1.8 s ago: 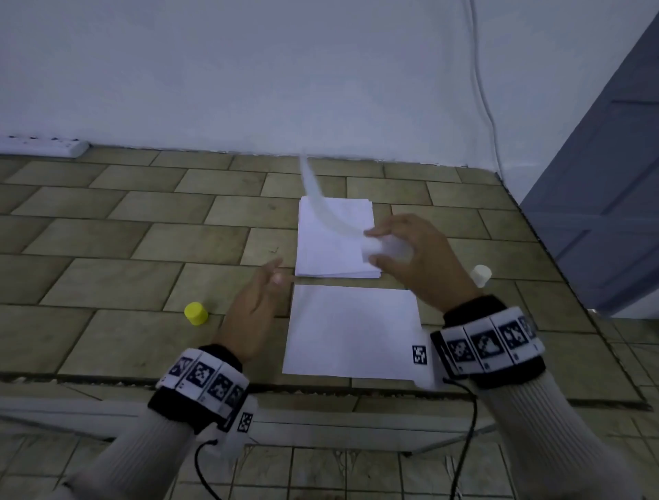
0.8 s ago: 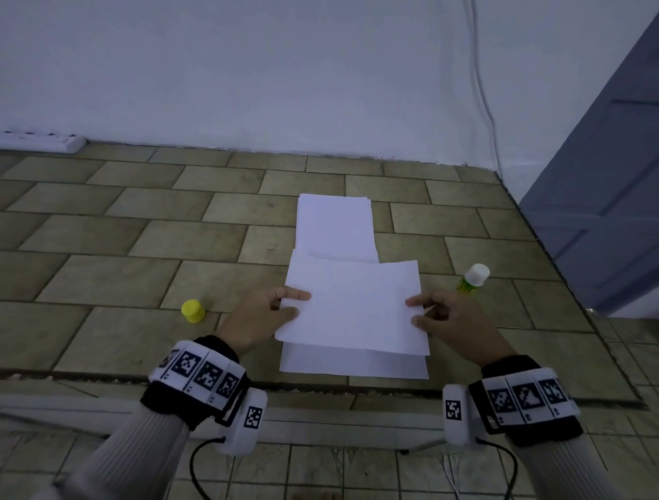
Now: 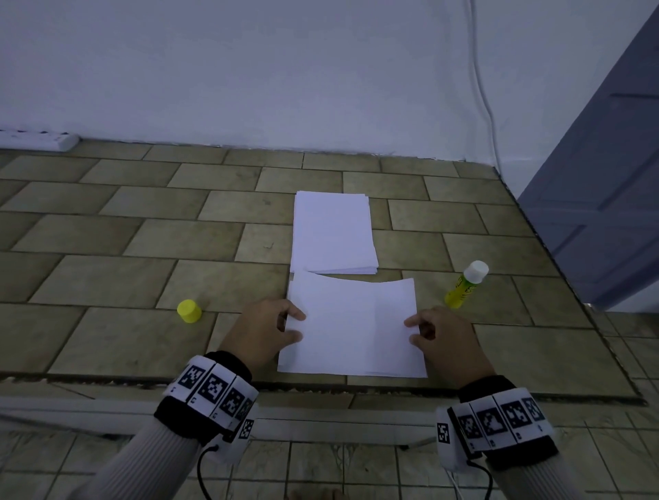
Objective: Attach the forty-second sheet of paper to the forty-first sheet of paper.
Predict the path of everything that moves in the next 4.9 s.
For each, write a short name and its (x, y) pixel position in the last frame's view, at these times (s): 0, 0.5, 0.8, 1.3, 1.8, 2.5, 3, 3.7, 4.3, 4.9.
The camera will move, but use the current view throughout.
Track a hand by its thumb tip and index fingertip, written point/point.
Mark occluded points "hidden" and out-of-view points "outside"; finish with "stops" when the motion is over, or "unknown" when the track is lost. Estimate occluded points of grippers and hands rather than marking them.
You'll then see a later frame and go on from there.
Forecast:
left hand: (301, 331)/(303, 318) (300, 336)/(301, 322) (300, 339)/(299, 324) (300, 339)/(299, 322) (320, 315)/(304, 283) (310, 321)/(298, 293) (311, 316)/(295, 288) (303, 323)/(293, 298) (308, 320)/(292, 297) (308, 318)/(293, 289)
right hand: (410, 331)/(406, 319) (412, 334)/(407, 322) (411, 334)/(406, 323) (411, 335)/(406, 323) (409, 333)/(403, 319) (299, 315)/(313, 286) (367, 305)/(382, 283) (300, 319)/(312, 290) (371, 317)/(390, 291) (374, 313)/(385, 282)

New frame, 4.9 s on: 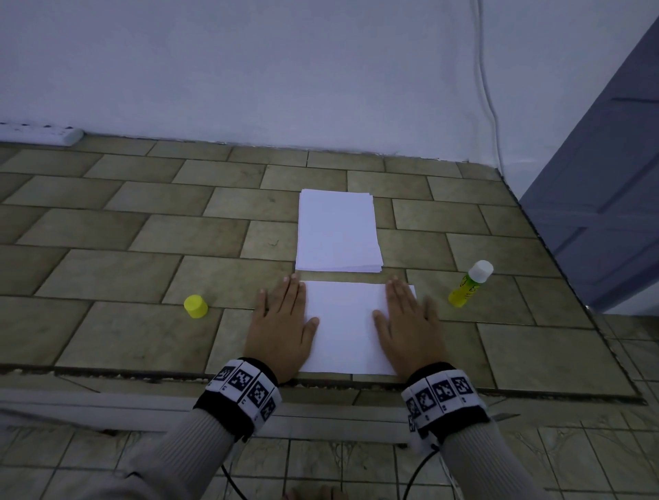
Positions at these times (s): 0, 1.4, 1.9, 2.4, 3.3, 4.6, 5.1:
white paper sheet: (356, 327) (356, 327) (356, 327) (357, 328) (357, 328) (348, 228) (338, 231)
left hand: (313, 315)/(298, 287) (319, 310)/(298, 292) (327, 319)/(301, 289) (327, 320)/(302, 286) (327, 321)/(301, 284) stops
right hand: (379, 310)/(390, 281) (392, 326)/(392, 295) (394, 297)/(393, 287) (404, 284)/(385, 287) (394, 300)/(383, 280) (380, 237)/(379, 224) (366, 246)/(371, 235)

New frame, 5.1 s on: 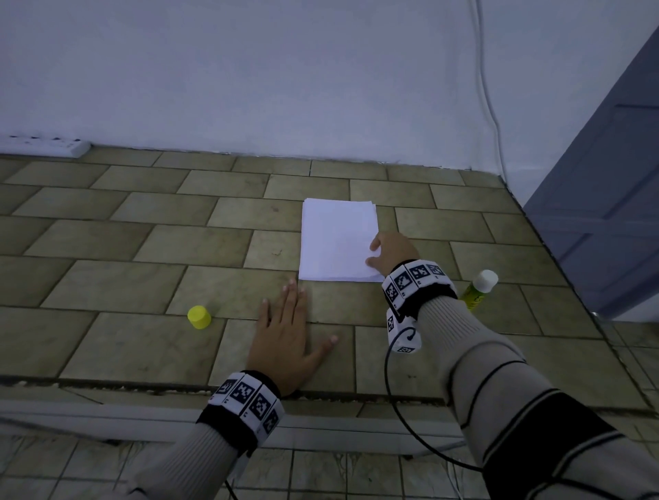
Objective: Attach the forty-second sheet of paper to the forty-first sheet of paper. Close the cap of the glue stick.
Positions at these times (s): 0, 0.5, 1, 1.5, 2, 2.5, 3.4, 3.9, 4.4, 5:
yellow glue stick: (477, 292) (474, 294) (473, 296) (387, 269) (333, 266) (334, 270) (330, 276) (337, 281) (333, 283) (330, 281)
left hand: (335, 334)/(302, 288) (334, 333)/(303, 289) (330, 330)/(303, 288) (354, 262)/(344, 248) (317, 257)/(322, 257) (319, 260)/(324, 261) (315, 265)/(320, 267) (319, 269)/(324, 272) stops
right hand: (369, 256)/(374, 245) (427, 215)/(441, 196) (458, 307)/(474, 290) (371, 279)/(381, 263) (361, 270)/(348, 291) (348, 301)/(361, 278) (350, 283)/(343, 285) (347, 307)/(357, 282) (348, 304)/(355, 289) (344, 302)/(351, 290)

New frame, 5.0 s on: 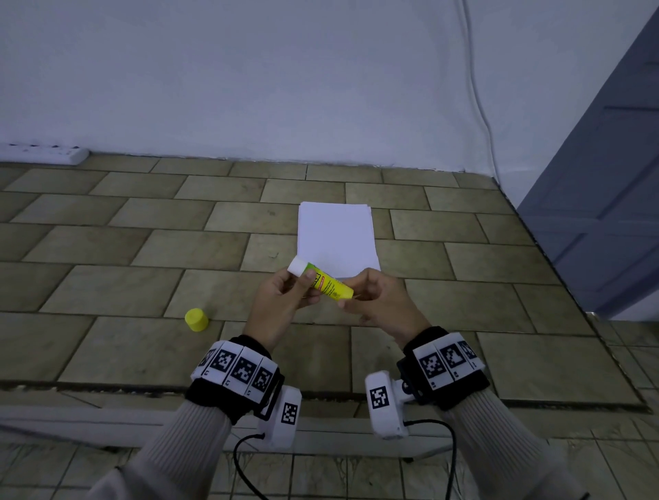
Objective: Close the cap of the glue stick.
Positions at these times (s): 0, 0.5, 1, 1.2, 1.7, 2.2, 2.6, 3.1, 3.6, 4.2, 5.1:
yellow glue stick: (323, 280) (320, 280) (320, 281) (320, 280) (340, 281) (342, 283) (333, 285) (342, 289) (343, 287) (344, 284) (348, 288)
yellow glue stick cap: (197, 319) (197, 319) (197, 319) (197, 319) (197, 319) (254, 291) (306, 266) (313, 274) (316, 278) stops
left hand: (310, 272)/(316, 275) (307, 271)/(314, 273) (306, 270)/(313, 274) (307, 271)/(314, 273) (278, 282)/(264, 269) (220, 301)/(209, 294) (308, 258)/(299, 253) (320, 265)/(317, 261) (313, 269)/(315, 270) (316, 268)/(317, 279) (329, 278)/(329, 270)
right hand: (339, 302)/(346, 290) (343, 289)/(338, 290) (343, 285)/(336, 293) (343, 283)/(337, 287) (333, 293)/(338, 280) (338, 294)/(344, 283) (329, 292)/(334, 286) (339, 295)/(337, 283) (346, 286)/(339, 286) (348, 283)/(340, 284) (356, 282)/(341, 285)

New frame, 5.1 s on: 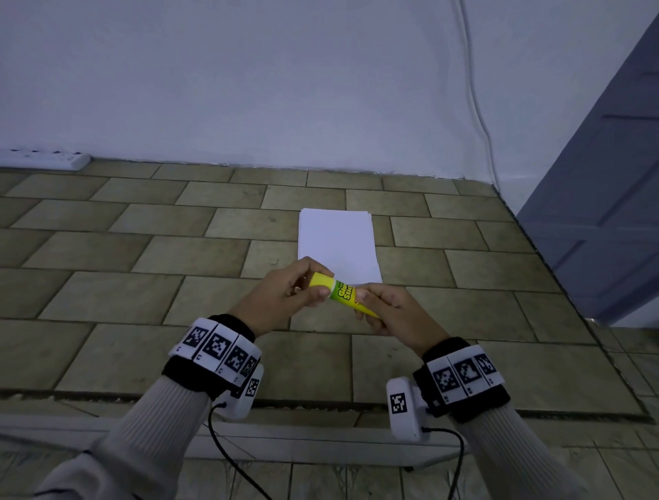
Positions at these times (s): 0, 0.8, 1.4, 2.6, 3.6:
yellow glue stick: (349, 296) (344, 295) (345, 296) (346, 302) (400, 308)
yellow glue stick cap: (321, 283) (316, 286) (319, 287) (322, 292) (404, 291)
left hand: (331, 286)/(330, 278) (317, 254)/(310, 293) (320, 258)/(307, 291) (320, 270)/(321, 279) (300, 313)/(282, 297)
right hand: (357, 290)/(343, 293) (345, 294)/(338, 290) (346, 295)/(339, 292) (347, 295)/(334, 296) (389, 315)/(400, 303)

